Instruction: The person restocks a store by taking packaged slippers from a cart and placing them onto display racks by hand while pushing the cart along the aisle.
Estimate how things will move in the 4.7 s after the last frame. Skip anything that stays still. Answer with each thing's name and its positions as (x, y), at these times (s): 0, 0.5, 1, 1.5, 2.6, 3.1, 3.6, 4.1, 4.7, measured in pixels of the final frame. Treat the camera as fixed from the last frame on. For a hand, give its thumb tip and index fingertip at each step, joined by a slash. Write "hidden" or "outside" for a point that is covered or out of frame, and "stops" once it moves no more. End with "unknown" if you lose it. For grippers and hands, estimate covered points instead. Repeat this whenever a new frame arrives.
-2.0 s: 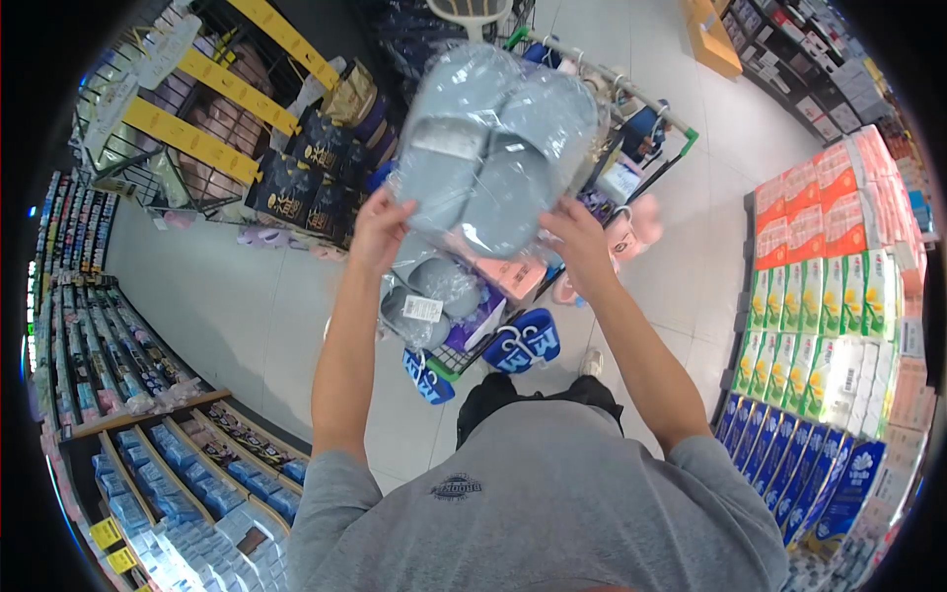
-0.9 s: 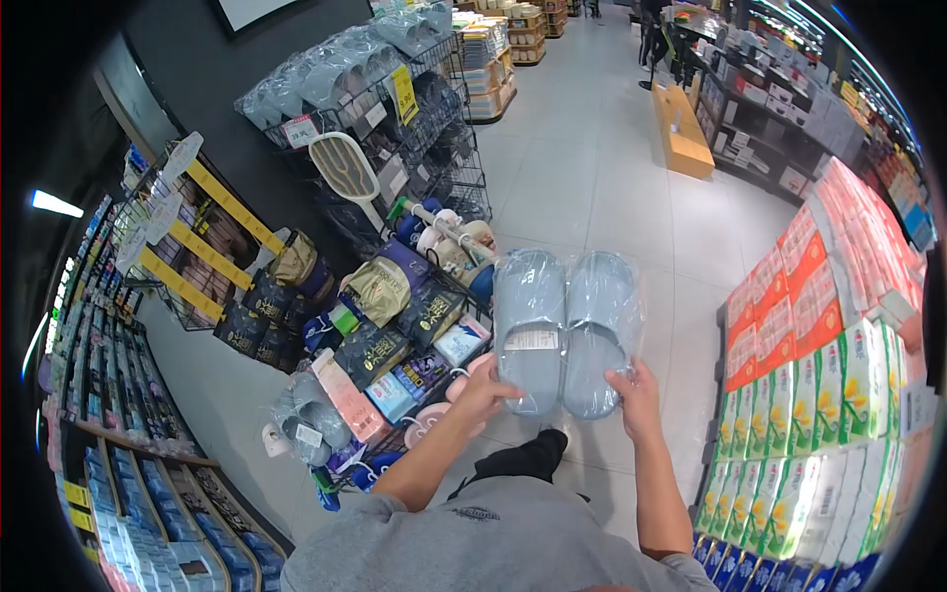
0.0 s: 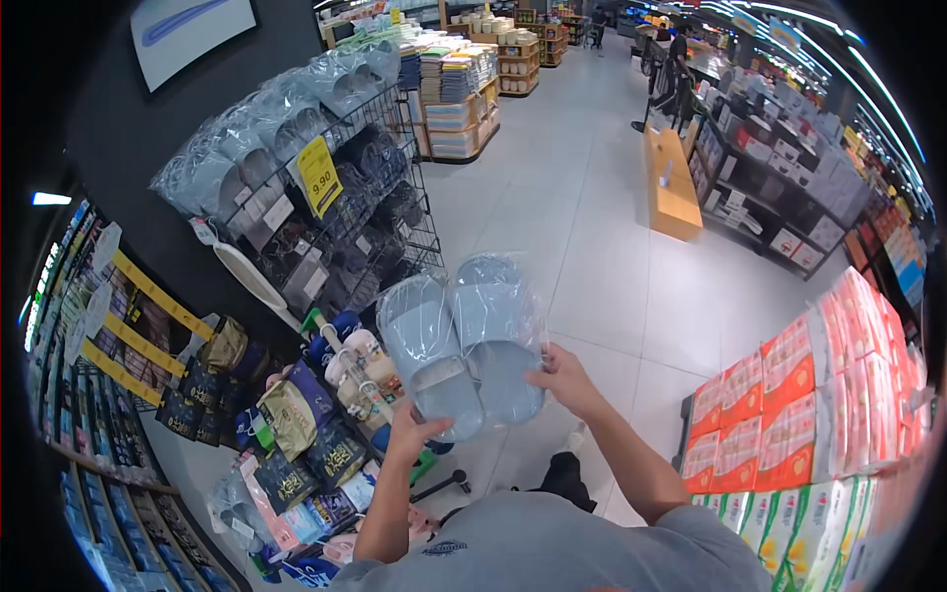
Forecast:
gray slippers in clear plastic bag: (466, 345) (526, 235) (460, 194) (331, 118) (278, 143) (273, 140) (293, 137) hidden hidden
left hand: (451, 420)/(439, 391) (544, 274)/(517, 246) (468, 207)/(451, 202) (328, 131)/(307, 126) (293, 144)/(275, 149) (296, 142)/(279, 147) (386, 324)/(392, 332) (392, 252)/(394, 273) (464, 492)/(472, 507)
right hand: (528, 371)/(530, 352) (599, 239)/(607, 232) (529, 179)/(532, 174) (385, 100)/(387, 87) (330, 116)/(329, 112) (338, 117)/(340, 109) (552, 273)/(556, 274) (508, 277)/(510, 282) (617, 449)/(619, 446)

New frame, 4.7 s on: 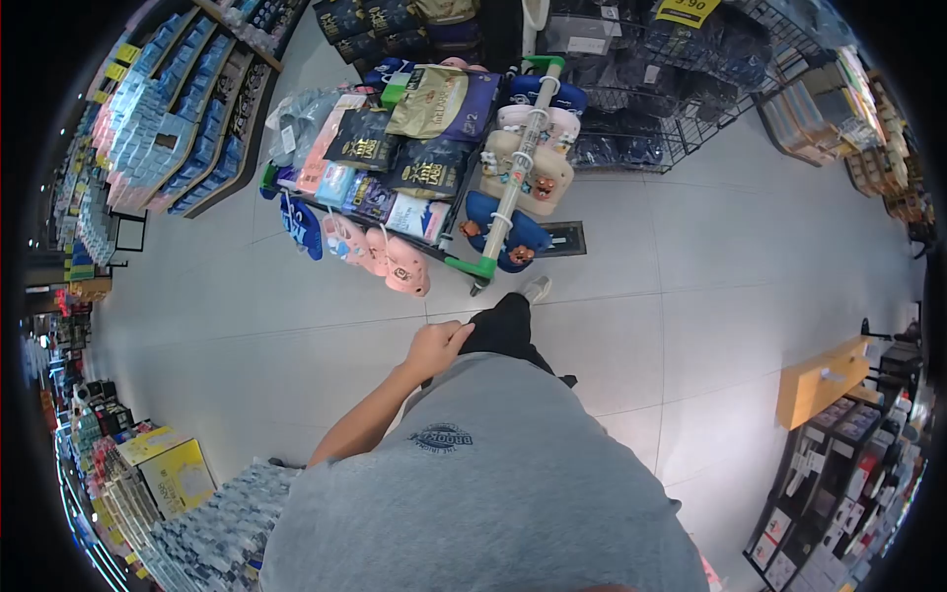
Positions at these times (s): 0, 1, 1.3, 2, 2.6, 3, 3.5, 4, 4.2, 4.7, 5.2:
bagged gray slippers with white barcode tag: (300, 126) (300, 126) (300, 126) (300, 126) (313, 130) (315, 134) (311, 130) (294, 128) (284, 119) (269, 125) (285, 318)
left hand: (470, 329)/(458, 342) (285, 393)/(291, 405) (247, 360)/(254, 372) (196, 249)/(202, 262) (252, 149)/(257, 152) (283, 145)/(287, 141) (276, 142)/(285, 141) (258, 132)/(266, 133) (250, 125)/(259, 122) (228, 133)/(243, 119) (237, 279)/(255, 271)
right hand: (572, 429)/(575, 429) (421, 353)/(421, 355) (369, 323)/(372, 323) (252, 185)/(254, 184) (301, 150)/(322, 143) (303, 145)/(330, 149) (294, 145)/(310, 155) (281, 149)/(295, 158) (266, 138)/(286, 144) (228, 171)/(247, 168) (247, 379)/(268, 383)

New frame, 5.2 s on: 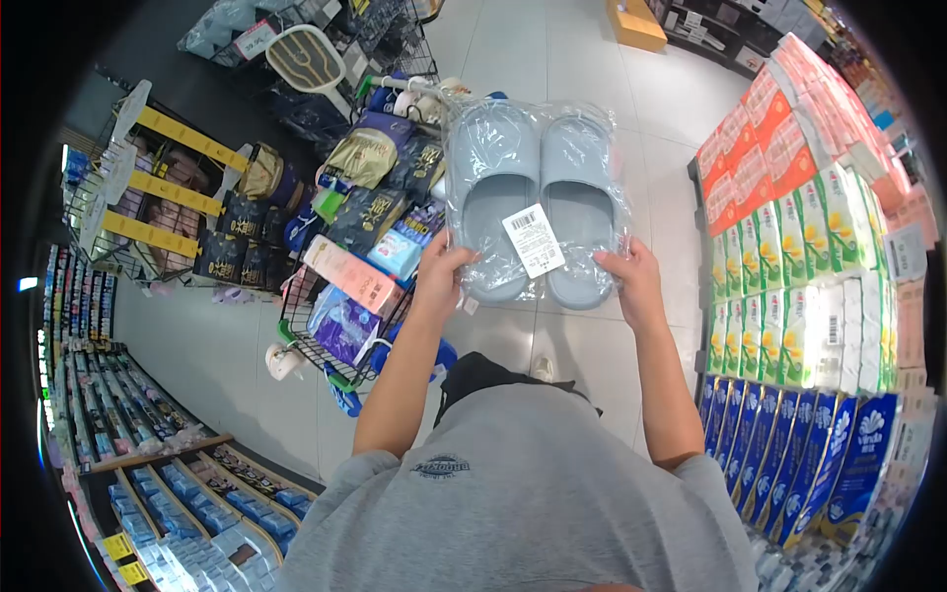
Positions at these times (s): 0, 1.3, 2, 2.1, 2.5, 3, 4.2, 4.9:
bagged gray slippers with white barcode tag: (536, 204) (572, 21) outside outside outside outside outside outside
left hand: (473, 256)/(474, 229) (548, 28)/(546, 26) outside outside outside outside outside (292, 1)/(277, 4)
right hand: (600, 255)/(605, 238) (614, 21)/(612, 20) outside outside outside outside outside outside

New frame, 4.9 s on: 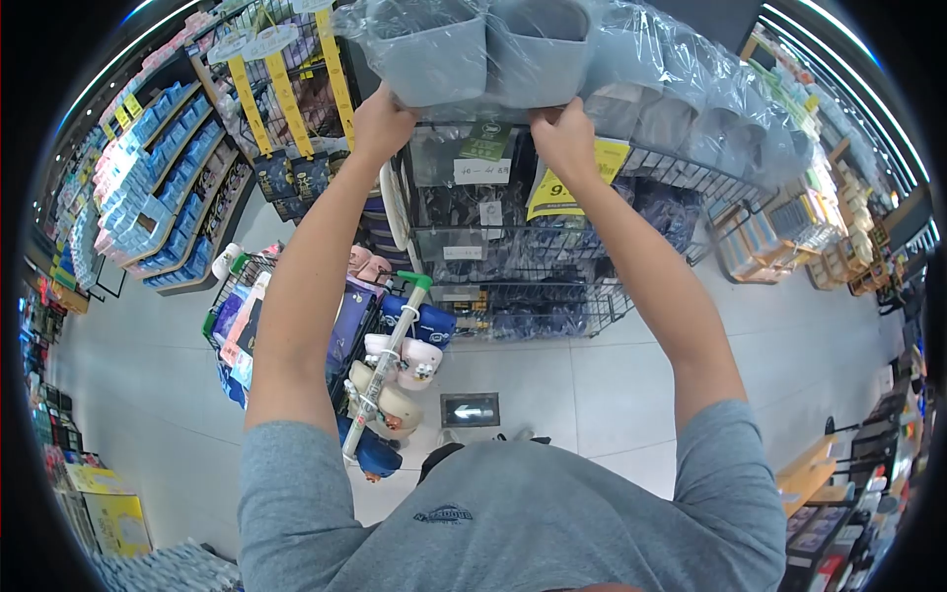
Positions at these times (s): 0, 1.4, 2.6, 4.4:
bagged gray slippers with white barcode tag: (481, 52) (497, 59) (498, 73) hidden
left hand: (417, 107)/(406, 84) (431, 105)/(410, 99) (423, 132)/(406, 89) (467, 459)/(450, 461)
right hand: (534, 108)/(556, 108) (473, 127)/(492, 122) (547, 171)/(541, 126) (480, 460)/(484, 454)

